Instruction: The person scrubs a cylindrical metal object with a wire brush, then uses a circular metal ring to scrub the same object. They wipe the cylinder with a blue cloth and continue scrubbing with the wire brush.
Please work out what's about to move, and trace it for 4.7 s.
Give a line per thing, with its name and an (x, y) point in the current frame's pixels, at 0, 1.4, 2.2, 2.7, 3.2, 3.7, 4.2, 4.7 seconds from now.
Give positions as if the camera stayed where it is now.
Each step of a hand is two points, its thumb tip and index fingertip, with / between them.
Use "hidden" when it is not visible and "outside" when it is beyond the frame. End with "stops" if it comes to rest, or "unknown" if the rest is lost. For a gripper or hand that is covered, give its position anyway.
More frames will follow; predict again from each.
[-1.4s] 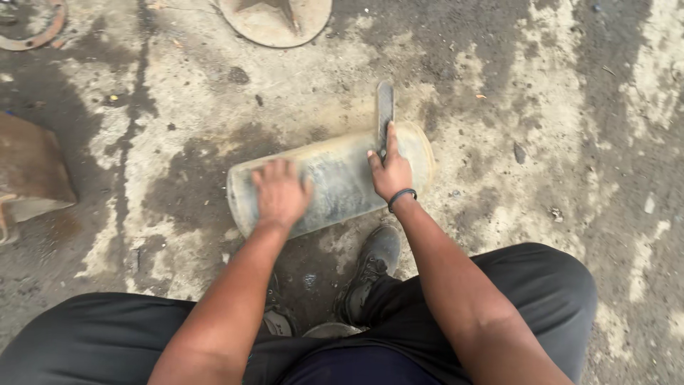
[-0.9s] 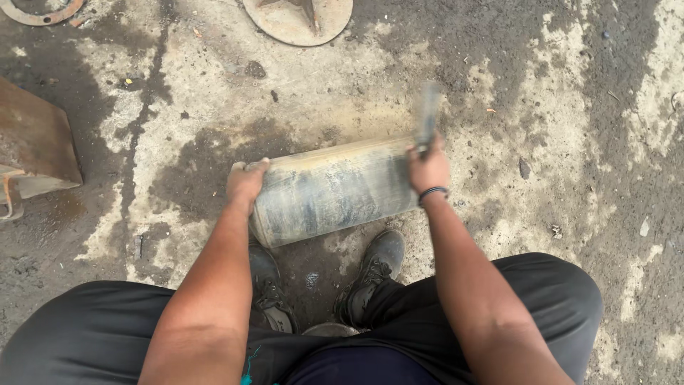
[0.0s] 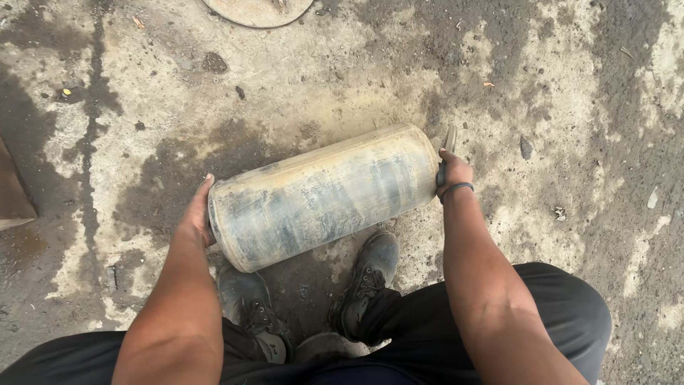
dusty metal cylinder tank: (324, 198) (306, 140) (339, 177) (338, 175) (340, 173) (357, 155) (357, 143) (352, 146)
gray wire brush: (448, 153) (429, 103) (414, 173) (419, 171) (414, 173) (410, 183) (405, 174) (401, 179)
left hand: (211, 173)/(233, 190) (177, 149)/(178, 150) (206, 186)/(226, 202) (205, 188)/(217, 203) (218, 193)/(229, 204) (231, 145)/(235, 164) (245, 180)/(243, 177) (281, 219)/(248, 188)
right hand: (444, 147)/(440, 153) (425, 102)/(422, 99) (405, 166)/(398, 168) (409, 169)/(400, 169) (409, 175)/(401, 174) (405, 176)/(399, 175) (389, 172)/(384, 173) (383, 180)/(390, 182)

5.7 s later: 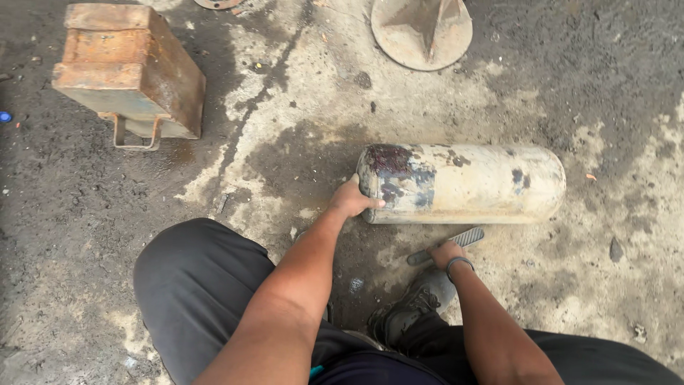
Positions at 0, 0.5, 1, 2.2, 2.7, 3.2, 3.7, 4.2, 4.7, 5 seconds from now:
dusty metal cylinder tank: (462, 184) (460, 185) (454, 185) hidden hidden (469, 199) (469, 199) (469, 199) (455, 189) (462, 189)
rusty metal ring: (219, 3) (219, 3) (219, 3) (219, 3) (264, 3) outside outside (496, 146) (476, 152) (448, 149)
left hand: (382, 206)/(356, 176) (382, 208)/(365, 181) (365, 203)/(350, 184) (275, 73)/(254, 42) (276, 75)/(259, 58) (275, 43)/(265, 48) (326, 37)/(334, 52) (399, 160)/(385, 151) (389, 221)/(361, 200) (394, 214)/(364, 190)
right hand: (427, 250)/(439, 250) (391, 204)/(395, 211) (387, 125)/(395, 122) (325, 138)/(334, 107) (330, 137)/(340, 106) (336, 134)/(343, 104) (422, 90)/(422, 93) (524, 158)/(511, 163) (497, 158)/(493, 165) (474, 159)/(470, 163)

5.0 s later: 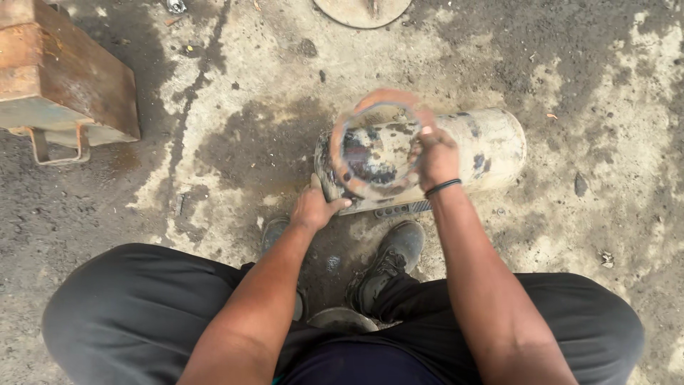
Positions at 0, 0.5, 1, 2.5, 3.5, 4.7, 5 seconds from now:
rusty metal ring: (384, 144) (397, 137) (417, 126) (425, 110) (374, 108) (408, 87) (389, 85)
left hand: (350, 201)/(314, 177) (341, 190)/(310, 161) (344, 192)/(308, 159) (344, 194)/(309, 172) stops
right hand: (427, 128)/(424, 133) (438, 130)/(434, 138) (455, 127)/(453, 127) (462, 105)/(460, 105) (409, 94)/(408, 96) (446, 86)/(444, 86) (421, 79)/(420, 83)

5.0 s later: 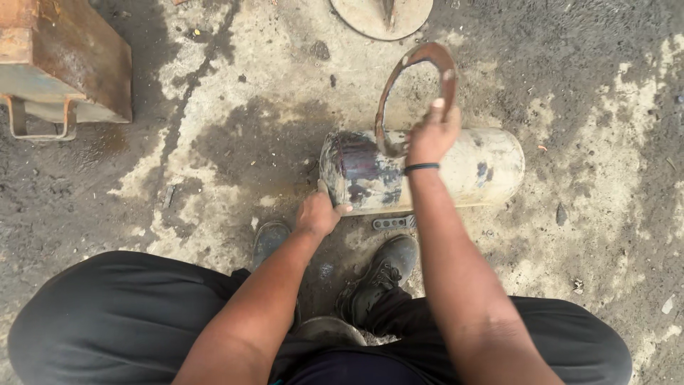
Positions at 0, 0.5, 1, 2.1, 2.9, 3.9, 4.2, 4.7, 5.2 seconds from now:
rusty metal ring: (416, 102) (440, 125) (431, 118) (388, 104) (378, 103) (408, 108) (389, 118) (377, 126) (386, 133)
left hand: (351, 207)/(317, 180) (352, 207)/(322, 191) (353, 207)/(321, 181) (352, 205)/(332, 199) (353, 205)/(333, 196) (355, 203)/(330, 189) (356, 202)/(324, 174) (357, 204)/(331, 190) (356, 200)/(323, 172)
right hand: (447, 101)/(445, 104) (468, 134)/(452, 136) (456, 127)/(461, 130) (421, 103)/(415, 107) (414, 100)/(403, 109) (446, 122)/(444, 122) (429, 130)/(425, 131) (413, 130)/(402, 143) (415, 151)/(402, 164)

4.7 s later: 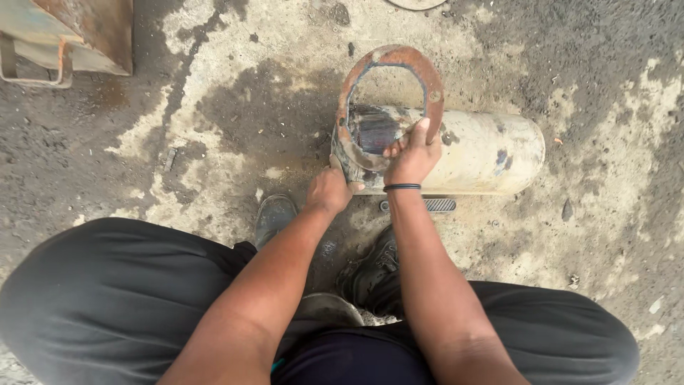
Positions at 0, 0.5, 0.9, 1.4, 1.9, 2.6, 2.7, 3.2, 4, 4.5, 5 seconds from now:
dusty metal cylinder tank: (440, 151) (436, 146) (436, 147) (435, 145) (438, 150) (438, 150) (438, 148) (437, 152) (436, 156) (431, 159) (462, 169)
rusty metal ring: (390, 109) (406, 116) (403, 123) (396, 116) (390, 65) (385, 80) (393, 105) (385, 104) (156, 119) stops
blue cloth: hidden (277, 363) hidden hidden hidden hidden hidden hidden hidden (256, 381) (373, 223)
left hand: (360, 189)/(333, 173) (360, 185)/(326, 154) (360, 183)/(329, 156) (362, 180)/(335, 165) (364, 182)/(332, 163) (361, 184)/(330, 159) (361, 183)/(332, 163) (361, 183)/(335, 172) (354, 182)/(339, 173) outside (337, 281)/(341, 257)
right hand: (428, 116)/(415, 129) (433, 138)/(417, 151) (431, 145)/(415, 159) (421, 135)/(405, 149) (411, 74)/(401, 87) (402, 96)/(393, 104) (411, 130)/(399, 140) (410, 106)/(404, 111) (395, 174)/(413, 155) (403, 186)/(414, 173) (409, 172)/(433, 156)

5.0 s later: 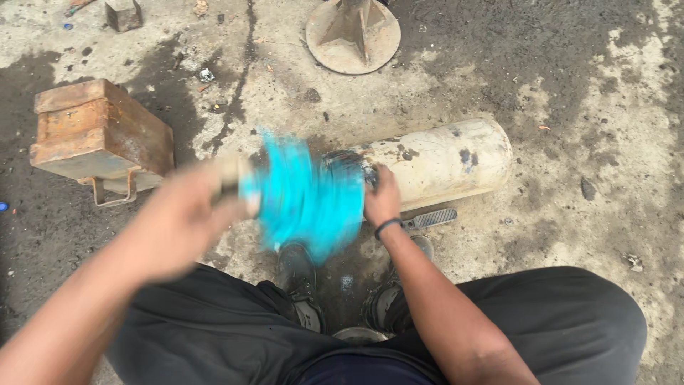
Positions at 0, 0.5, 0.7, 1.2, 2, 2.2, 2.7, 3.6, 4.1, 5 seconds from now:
dusty metal cylinder tank: (419, 168) (401, 164) (401, 164) (401, 164) (401, 164) (401, 164) (407, 171) stops
blue cloth: (305, 200) (379, 158) (393, 145) (365, 162) (376, 128) (370, 147) (333, 166) (327, 159) (344, 154) (338, 155)
left hand: (245, 209)/(249, 198) (354, 191)/(354, 184) (319, 178)/(312, 174) (352, 170)/(362, 155) (304, 101)/(311, 95) (348, 124)/(356, 119) (329, 201)/(315, 187) (341, 212)/(305, 183) (343, 208)/(314, 184) (341, 207)/(306, 177)
right hand: (357, 175)/(375, 160) (410, 143)/(402, 130) (422, 137)/(413, 129) (389, 129)/(378, 120) (465, 112)/(451, 94) (392, 122)/(387, 106) (323, 196)/(325, 159) (328, 171)/(326, 151) (339, 141)/(343, 138) (342, 157)/(345, 144)

